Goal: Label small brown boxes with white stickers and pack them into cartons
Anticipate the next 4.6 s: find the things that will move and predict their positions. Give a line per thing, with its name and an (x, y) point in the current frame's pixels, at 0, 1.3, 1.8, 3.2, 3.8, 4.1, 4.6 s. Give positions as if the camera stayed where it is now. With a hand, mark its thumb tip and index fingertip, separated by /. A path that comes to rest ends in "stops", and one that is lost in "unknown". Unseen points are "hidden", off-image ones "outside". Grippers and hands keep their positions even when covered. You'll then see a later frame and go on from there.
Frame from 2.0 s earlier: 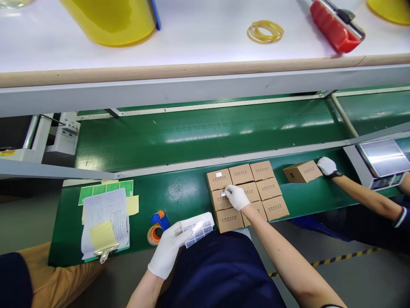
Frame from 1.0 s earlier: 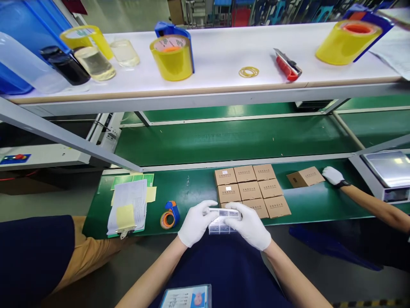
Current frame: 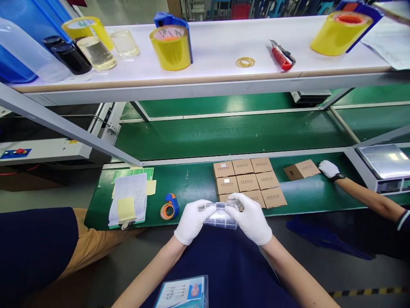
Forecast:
sheet of white stickers: (222, 216) (218, 221) (196, 205) (195, 202) (215, 191) (215, 187) (215, 186)
small white sticker: hidden hidden (242, 195) (230, 197) stops
left hand: (216, 206)/(216, 209) (227, 218)/(227, 212) (192, 204)/(194, 200) (191, 199)/(192, 197) (211, 187)/(212, 187) (212, 183)/(213, 184) (212, 182)/(212, 182)
right hand: (229, 206)/(229, 202) (227, 210)/(228, 193) (246, 191)/(246, 179) (240, 191)/(248, 178) (248, 159)/(245, 153) (245, 159)/(241, 153) (244, 159)/(241, 154)

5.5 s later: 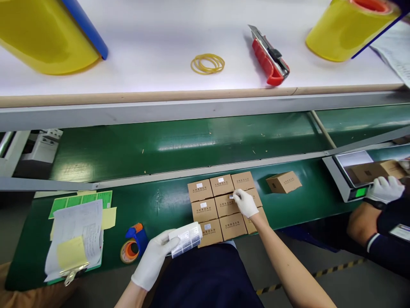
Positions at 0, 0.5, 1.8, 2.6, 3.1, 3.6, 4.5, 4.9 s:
sheet of white stickers: (186, 239) (186, 243) (202, 271) outside outside outside (218, 278) (186, 257)
left hand: (180, 238)/(183, 228) (180, 243)/(184, 232) (191, 258)/(191, 237) (190, 306)/(189, 299) (207, 289)/(207, 286) (218, 280)/(222, 281) (211, 281)/(212, 261) (179, 261)/(179, 245)
right hand: (236, 194)/(234, 197) (230, 199)/(228, 202) (208, 260)/(206, 246) (204, 294)/(208, 299) (238, 286)/(229, 285) (237, 291)/(233, 289) (250, 248)/(250, 226) (240, 220)/(236, 205)

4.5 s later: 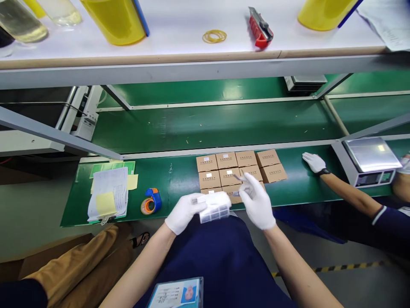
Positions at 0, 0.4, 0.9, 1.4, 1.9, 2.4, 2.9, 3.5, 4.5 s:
sheet of white stickers: (215, 206) (192, 200) (194, 201) (194, 200) (211, 193) (217, 182) (216, 181) (218, 184) (220, 186)
left hand: (209, 205)/(211, 198) (186, 199)/(186, 194) (188, 199)/(188, 195) (188, 199)/(189, 194) (206, 190)/(206, 187) (213, 178)/(213, 178) (211, 177)/(212, 176) (214, 181)/(215, 179) (216, 182)/(216, 181)
right hand: (242, 191)/(244, 175) (239, 186)/(237, 175) (237, 185)/(235, 175) (235, 186)/(232, 172) (261, 163)/(258, 157) (248, 150)/(245, 146) (248, 151)/(244, 146) (260, 163)/(258, 166) (252, 167)/(250, 169)

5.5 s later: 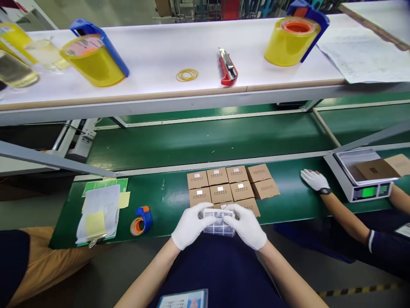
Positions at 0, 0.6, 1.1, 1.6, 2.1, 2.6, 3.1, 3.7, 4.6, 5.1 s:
sheet of white stickers: (219, 222) (215, 234) (217, 237) (218, 230) (218, 230) (227, 232) (217, 216) (216, 215) (232, 207) (237, 199)
small white sticker: hidden hidden hidden hidden hidden hidden (253, 204) (245, 204) stops
left hand: (214, 218)/(213, 206) (213, 225)/(215, 227) (213, 221)/(214, 223) (212, 216)/(213, 218) (216, 217)/(220, 223) (228, 227)/(231, 220) (213, 213)/(213, 207) (213, 213)/(212, 207) (228, 202)/(226, 199) (234, 194)/(231, 194)
right hand: (226, 217)/(223, 214) (221, 225)/(221, 227) (222, 220)/(224, 223) (232, 218)/(226, 217) (228, 220)/(229, 203) (236, 220)/(238, 202) (258, 200)/(256, 187) (250, 201)/(247, 187) (275, 178)/(273, 171) (262, 164)/(257, 158)

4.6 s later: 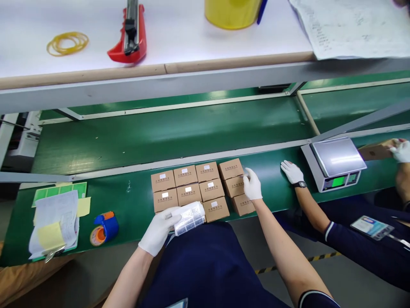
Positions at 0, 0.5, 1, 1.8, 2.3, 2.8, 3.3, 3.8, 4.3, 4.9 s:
sheet of white stickers: (189, 218) (195, 209) (195, 206) (200, 213) (199, 214) (200, 217) (212, 234) (211, 243) (211, 233) (212, 239)
left hand: (182, 215)/(185, 208) (189, 205)/(191, 201) (189, 202)/(191, 197) (194, 209)/(196, 203) (193, 209)/(196, 204) (195, 214)/(196, 209) (205, 221)/(205, 210) (205, 232)/(208, 235) (207, 224)/(206, 223) (210, 227)/(211, 228)
right hand: (246, 177)/(245, 169) (234, 161)/(230, 154) (233, 161)/(228, 154) (242, 178)/(241, 181) (240, 179)/(238, 182) (246, 187)/(247, 190) (219, 226)/(216, 218) (216, 229)/(217, 232) (223, 221)/(220, 215) (222, 223)/(219, 207)

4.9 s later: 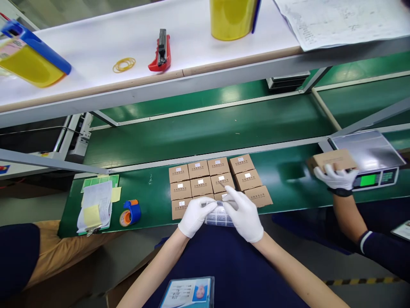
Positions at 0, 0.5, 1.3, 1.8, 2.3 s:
sheet of white stickers: (219, 214) (203, 223) (210, 203) (223, 192) (224, 194)
left hand: (217, 203)/(219, 207) (206, 214)/(211, 214) (204, 201)/(208, 195) (218, 191)/(218, 186) (220, 191)/(219, 188)
right hand: (228, 201)/(225, 186) (209, 210)/(207, 192) (264, 192)/(269, 177) (261, 188)/(259, 176) (262, 188)/(258, 175)

